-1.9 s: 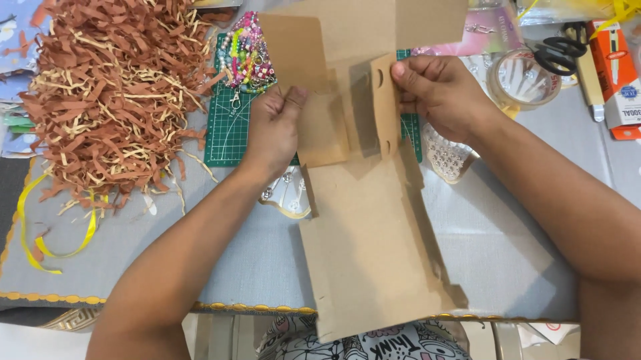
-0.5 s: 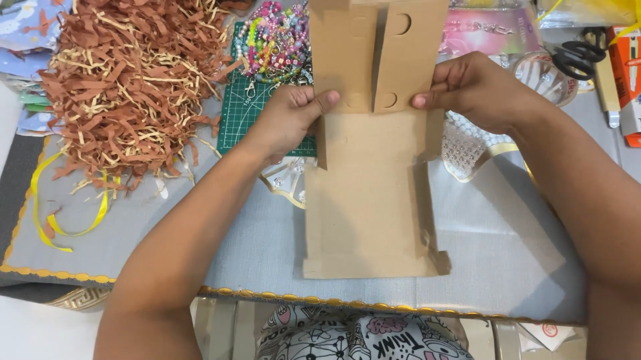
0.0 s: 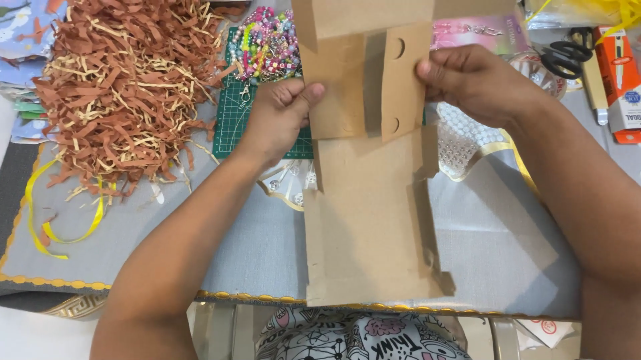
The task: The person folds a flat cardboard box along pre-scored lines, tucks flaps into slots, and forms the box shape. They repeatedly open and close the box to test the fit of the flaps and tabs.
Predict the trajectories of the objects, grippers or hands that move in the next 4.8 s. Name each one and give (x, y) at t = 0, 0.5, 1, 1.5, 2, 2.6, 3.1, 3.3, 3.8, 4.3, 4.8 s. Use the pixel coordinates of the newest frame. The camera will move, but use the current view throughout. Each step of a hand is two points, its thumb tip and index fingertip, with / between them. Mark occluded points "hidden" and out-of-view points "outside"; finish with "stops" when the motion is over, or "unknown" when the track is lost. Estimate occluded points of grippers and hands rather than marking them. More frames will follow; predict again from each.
brown cardboard box blank: (369, 148) (384, 165) (400, 163) (388, 135) (367, 114) (370, 110) (371, 103) (368, 105) (363, 133) (365, 140) (359, 170)
left hand: (322, 88)/(299, 113) (323, 89)/(333, 89) (331, 106)/(336, 66) (321, 84)/(326, 66) (321, 91)/(324, 94) (319, 91)/(301, 100) (335, 114)/(335, 84) (335, 118)/(336, 92) (193, 66)/(254, 35) (247, 96)/(257, 73) (230, 185)/(212, 109)
right hand: (416, 75)/(402, 85) (415, 63)/(399, 65) (424, 42)/(430, 71) (415, 72)/(415, 74) (416, 62)/(406, 72) (420, 66)/(415, 87) (409, 77)/(412, 84) (407, 79)/(414, 91) (403, 97)/(401, 109) (418, 111)/(411, 81) (463, 125)/(464, 115)

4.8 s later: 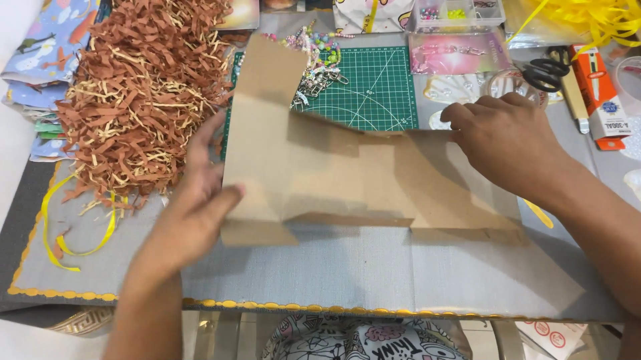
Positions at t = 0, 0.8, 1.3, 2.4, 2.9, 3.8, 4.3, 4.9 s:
brown cardboard box blank: (363, 175) (363, 196) (374, 192) (337, 138) (328, 133) (330, 127) (328, 123) (331, 120)
left hand: (243, 189)/(226, 119) (313, 300)/(317, 262) (340, 163)/(329, 137) (297, 132)/(304, 125) (282, 133)/(282, 118) (336, 303)/(340, 212) (306, 198)/(303, 201) (338, 202)/(348, 200)
right hand: (459, 132)/(459, 123) (412, 77)/(416, 62) (469, 107)/(481, 108) (402, 159)/(405, 140) (398, 147)/(408, 135) (410, 216)/(383, 155) (404, 194)/(396, 161) (378, 171)/(377, 168)

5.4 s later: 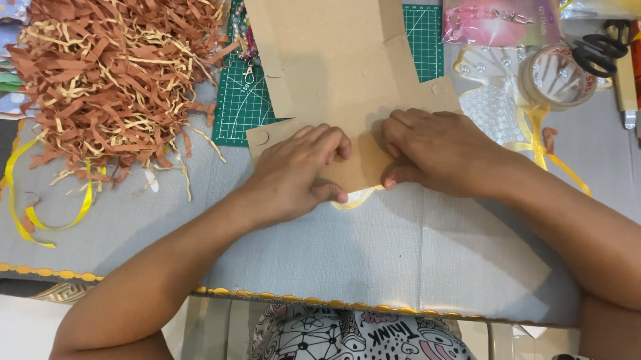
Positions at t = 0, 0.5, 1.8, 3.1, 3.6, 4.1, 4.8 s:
brown cardboard box blank: (343, 98) (343, 95) (368, 112) (341, 119) (344, 111) stops
left hand: (346, 199)/(344, 164) (298, 213)/(307, 164) (318, 172)/(330, 147) (295, 198)/(285, 182) (341, 142)/(364, 150) (367, 182)/(363, 154) (344, 162)/(365, 123)
right hand: (388, 180)/(399, 158) (447, 173)/(465, 138) (507, 172)/(470, 189) (511, 189)/(467, 195) (461, 178)/(458, 133) (417, 174)/(431, 147) (414, 176)/(400, 113)

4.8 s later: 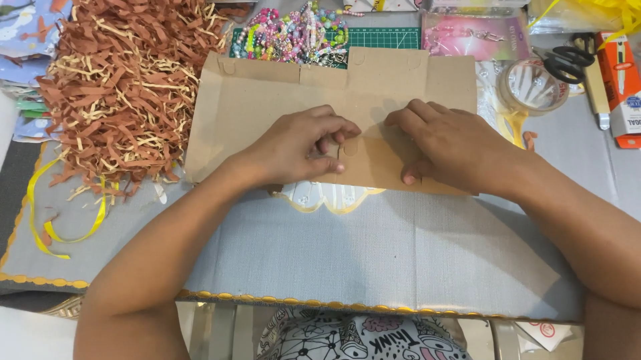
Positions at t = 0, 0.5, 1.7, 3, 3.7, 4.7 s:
brown cardboard box blank: (339, 122) (337, 119) (346, 126) (355, 139) (355, 140) (356, 134)
left hand: (339, 170)/(357, 133) (336, 170)/(342, 172) (264, 188)/(263, 169) (286, 226)/(282, 210) (228, 118)/(233, 101) (259, 117)/(269, 115)
right hand: (407, 181)/(390, 124) (412, 177)/(356, 180) (362, 192)/(321, 187) (327, 220)/(318, 199) (303, 189)/(327, 181) (298, 136)/(295, 126)

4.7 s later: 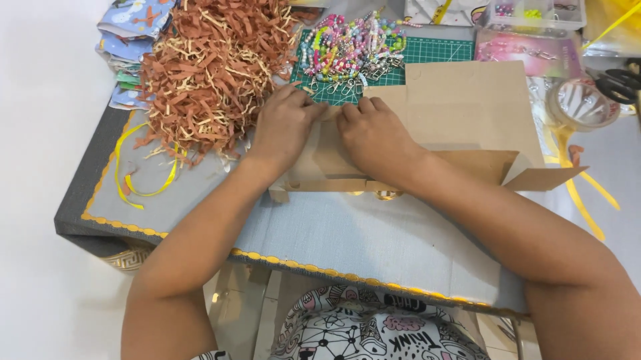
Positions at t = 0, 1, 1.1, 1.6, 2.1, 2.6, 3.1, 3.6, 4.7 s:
brown cardboard box blank: (403, 135) (411, 142) (410, 139) (410, 143) (412, 143) (412, 144) (409, 145) (407, 152) (402, 144)
left hand: (317, 111)/(324, 111) (305, 106)/(305, 102) (305, 112)/(301, 107) (291, 112)/(291, 103) (287, 104)/(288, 101) (301, 97)/(305, 96) (346, 103)/(346, 98) (370, 110)/(387, 111) (407, 94)/(446, 85)
right hand: (349, 131)/(347, 122) (350, 122)/(356, 125) (349, 122)/(356, 125) (341, 123)/(323, 114) (341, 125)/(326, 114) (360, 123)/(338, 109) (447, 89)/(435, 81) (430, 120)/(413, 122) (483, 108)/(476, 102)

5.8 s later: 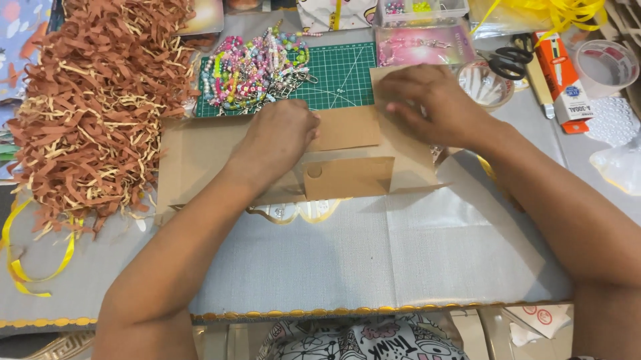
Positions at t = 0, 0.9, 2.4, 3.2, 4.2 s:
brown cardboard box blank: (301, 158) (298, 154) (300, 149) (311, 162) (326, 160)
left hand: (317, 131)/(308, 137) (327, 129)/(345, 121) (317, 139)/(341, 107) (333, 82)/(333, 75) (265, 118)/(262, 120)
right hand: (386, 112)/(378, 95) (404, 104)/(402, 103) (406, 137)/(387, 113) (417, 164)/(402, 106) (391, 154)/(394, 124)

